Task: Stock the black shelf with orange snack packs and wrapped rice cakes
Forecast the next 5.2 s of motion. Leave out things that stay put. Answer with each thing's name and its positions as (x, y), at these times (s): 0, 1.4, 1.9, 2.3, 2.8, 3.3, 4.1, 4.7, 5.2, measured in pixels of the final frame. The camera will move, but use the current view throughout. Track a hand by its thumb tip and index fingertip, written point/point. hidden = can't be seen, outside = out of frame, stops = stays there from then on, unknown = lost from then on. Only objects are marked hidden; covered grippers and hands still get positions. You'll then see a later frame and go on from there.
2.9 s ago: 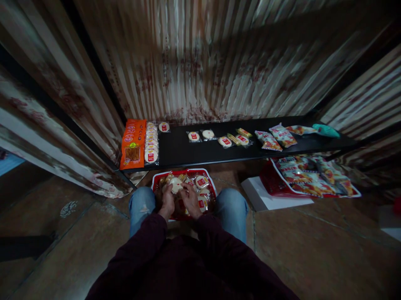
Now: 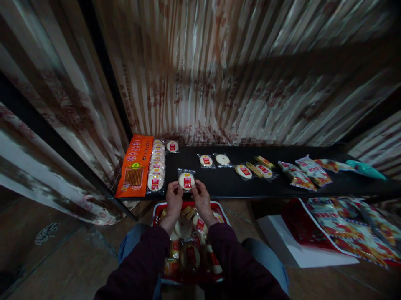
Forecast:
wrapped round white rice cake with red label: (186, 181) (178, 154) (176, 151) (175, 150) (173, 149) stops
left hand: (180, 187)/(178, 183) (175, 158)/(175, 155) (175, 155)/(176, 153) (174, 153)/(175, 152) (173, 153)/(175, 152) (176, 153)/(176, 150) (175, 154)/(177, 152) (179, 160)/(181, 158) (180, 178)/(183, 173)
right hand: (193, 185)/(194, 180) (183, 159)/(183, 155) (181, 157)/(181, 152) (180, 155)/(179, 151) (179, 155)/(179, 151) (179, 155)/(179, 150) (178, 154)/(178, 149) (181, 161)/(178, 156) (182, 178)/(176, 174)

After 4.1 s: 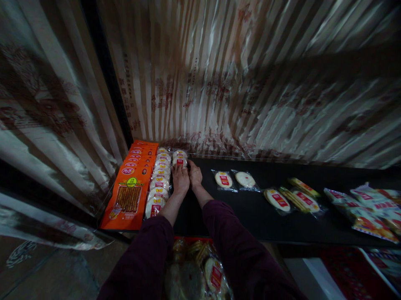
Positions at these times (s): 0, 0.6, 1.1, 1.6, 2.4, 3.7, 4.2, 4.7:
wrapped round white rice cake with red label: hidden hidden hidden hidden hidden outside outside (200, 294)
left hand: (183, 169)/(186, 165) (188, 178)/(190, 174) (190, 205)/(193, 197) (187, 273)/(193, 256) outside/(187, 283) outside/(186, 272) outside/(194, 287) outside/(190, 282)
right hand: (187, 168)/(186, 161) (190, 177)/(187, 170) (191, 204)/(183, 198) (192, 266)/(183, 245) outside/(190, 294) outside/(209, 288) outside/(205, 288) unknown

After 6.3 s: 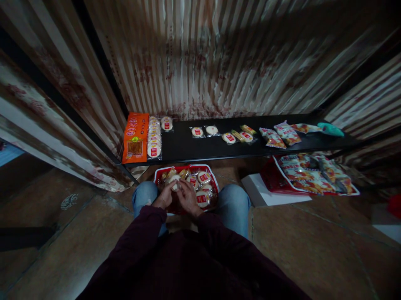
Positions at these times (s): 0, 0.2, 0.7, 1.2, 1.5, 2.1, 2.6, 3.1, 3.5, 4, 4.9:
wrapped round white rice cake with red label: (175, 182) (176, 184) (176, 184) (186, 177) (185, 177) (184, 162) (182, 151) (181, 149) (179, 144) (178, 135) (173, 129)
left hand: (177, 181)/(179, 179) (177, 181)/(179, 178) (180, 182)/(183, 183) (182, 184)/(182, 177) (182, 183)/(182, 178) (180, 168)/(180, 165) (178, 157)/(176, 154) (175, 157)/(175, 153) (174, 152)/(173, 146) (174, 143)/(174, 135) (174, 140)/(173, 133)
right hand: (179, 190)/(177, 182) (184, 186)/(181, 179) (177, 192)/(178, 182) (191, 181)/(187, 178) (192, 178)/(189, 177) (190, 166)/(189, 162) (187, 156)/(188, 153) (186, 154)/(187, 152) (184, 148)/(185, 146) (183, 140)/(184, 138) (178, 135)/(178, 132)

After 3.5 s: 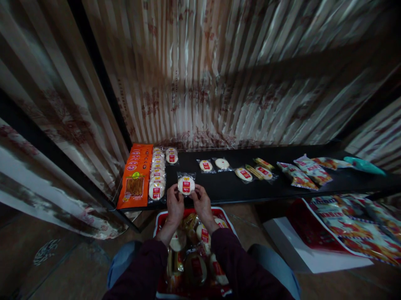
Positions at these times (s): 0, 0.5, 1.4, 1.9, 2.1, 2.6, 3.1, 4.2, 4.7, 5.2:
wrapped round white rice cake with red label: (186, 185) (185, 173) (178, 164) (176, 161) (175, 159) (174, 159) stops
left hand: (179, 194)/(179, 186) (179, 181)/(179, 172) (179, 176)/(178, 167) (179, 169)/(178, 163) (178, 168)/(178, 163) (177, 166)/(179, 162) (176, 166)/(179, 162) (175, 165)/(176, 162) (178, 169)/(178, 166) (182, 186)/(186, 184)
right hand: (193, 190)/(193, 186) (191, 177)/(191, 174) (184, 169)/(183, 165) (182, 165)/(181, 161) (181, 165)/(180, 161) (180, 164)/(178, 161) (179, 164)/(179, 161) (178, 163)/(179, 159) (182, 168)/(183, 162) (185, 187)/(180, 182)

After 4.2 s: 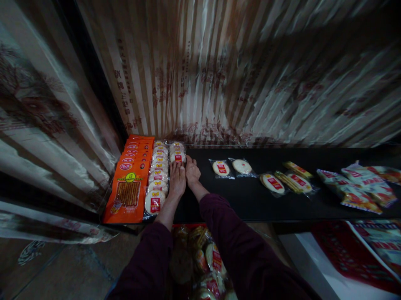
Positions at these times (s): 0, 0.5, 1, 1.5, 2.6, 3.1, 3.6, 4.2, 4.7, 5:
wrapped round white rice cake with red label: hidden hidden hidden hidden hidden hidden hidden hidden (201, 265) (208, 269)
left hand: (181, 167)/(182, 162) (185, 172)/(185, 167) (190, 199)/(195, 194) (192, 242)/(196, 226) outside/(188, 268) outside/(191, 280) (184, 291)/(180, 260) (180, 268)/(181, 260) (186, 264)/(190, 259) (192, 270)/(195, 261)
right hand: (185, 163)/(185, 158) (190, 171)/(190, 163) (193, 199)/(187, 190) (197, 239)/(188, 221) outside/(192, 273) outside/(203, 281) outside/(191, 275) outside/(188, 263) (194, 290)/(197, 256) (209, 275)/(202, 265)

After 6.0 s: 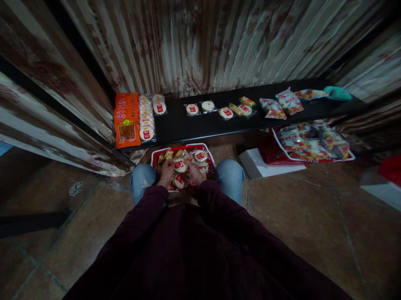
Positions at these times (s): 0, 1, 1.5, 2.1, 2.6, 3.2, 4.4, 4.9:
wrapped round white rice cake with red label: (180, 164) (180, 159) (183, 155) (183, 154) (183, 153) (182, 149) (175, 155) (178, 153)
right hand: (184, 160)/(182, 161) (186, 161)/(187, 158) (188, 157)/(187, 154) (187, 158)/(186, 154) (186, 157)/(187, 152) (185, 154)/(186, 150) (180, 166)/(177, 158) (183, 160)/(180, 153)

